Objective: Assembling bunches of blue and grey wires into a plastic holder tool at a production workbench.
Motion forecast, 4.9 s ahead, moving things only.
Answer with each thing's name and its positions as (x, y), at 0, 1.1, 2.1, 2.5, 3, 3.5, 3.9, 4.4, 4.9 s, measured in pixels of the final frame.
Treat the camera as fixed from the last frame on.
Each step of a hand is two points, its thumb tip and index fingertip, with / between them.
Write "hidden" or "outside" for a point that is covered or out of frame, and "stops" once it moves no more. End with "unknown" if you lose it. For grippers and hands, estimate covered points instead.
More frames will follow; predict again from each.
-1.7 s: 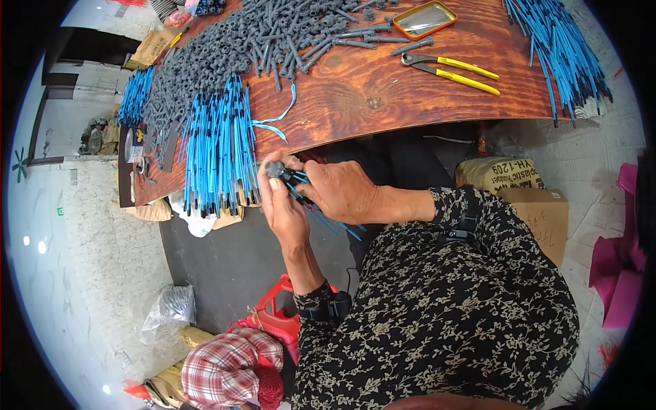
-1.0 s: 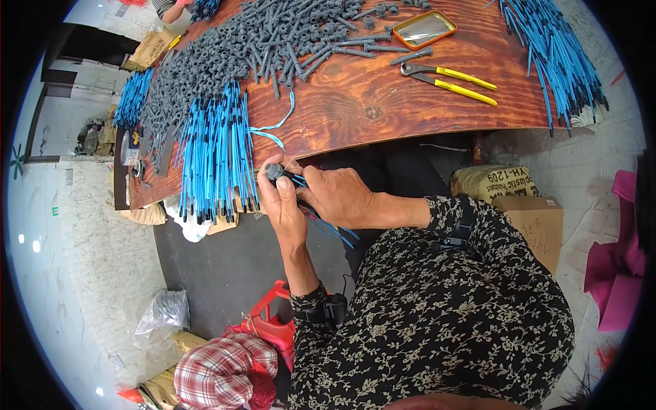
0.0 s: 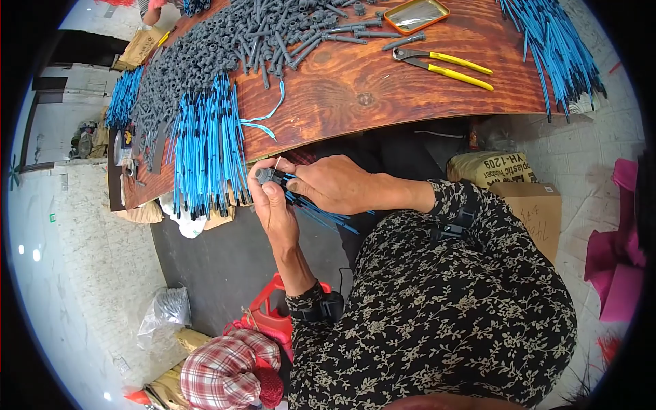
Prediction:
left hand: (269, 183)/(272, 160) (259, 187)/(260, 165) (264, 195)/(259, 173) (263, 199)/(256, 176) (262, 201)/(256, 176) (269, 195)/(261, 170) (266, 195)/(263, 168) (270, 195)/(268, 171) (283, 188)/(271, 175)
right hand: (293, 188)/(288, 166) (295, 193)/(300, 172) (295, 197)/(290, 185) (294, 197)/(297, 186) (292, 197)/(289, 193) (291, 191)/(299, 187) stops

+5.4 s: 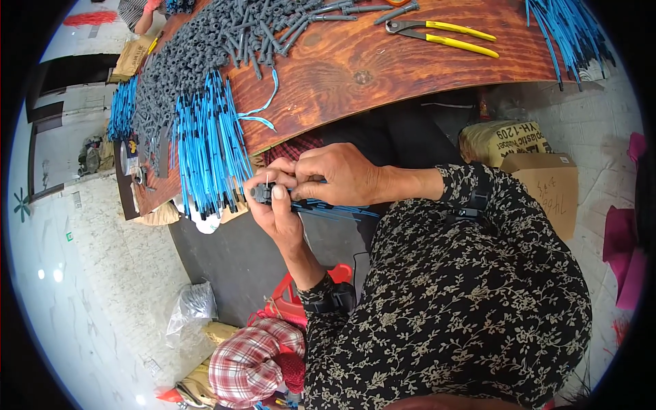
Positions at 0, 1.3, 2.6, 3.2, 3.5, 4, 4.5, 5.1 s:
grey plastic holder with blue wire bunch: (297, 203) (294, 231) (298, 210) (298, 201) (300, 199) (306, 194) (305, 190) (305, 183)
left hand: (282, 185)/(270, 173) (289, 240)/(256, 200) (296, 210)/(272, 195) (290, 197)/(269, 185) (291, 191)/(271, 178) (297, 181)/(277, 169) (297, 175)/(277, 162) (295, 164)/(277, 153)
right hand: (300, 197)/(305, 183) (313, 222)/(311, 208) (306, 203)/(306, 191) (309, 190)/(307, 175) (297, 187)/(286, 165) (296, 181)/(287, 164) (295, 175)/(297, 175) (300, 164)/(300, 159)

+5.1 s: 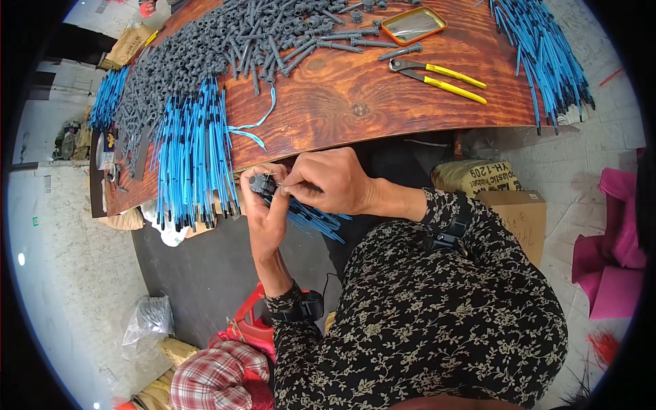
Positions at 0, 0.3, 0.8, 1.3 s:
left hand: (287, 185)/(269, 172) (285, 181)/(269, 167) (291, 182)/(277, 169) (293, 197)/(277, 183)

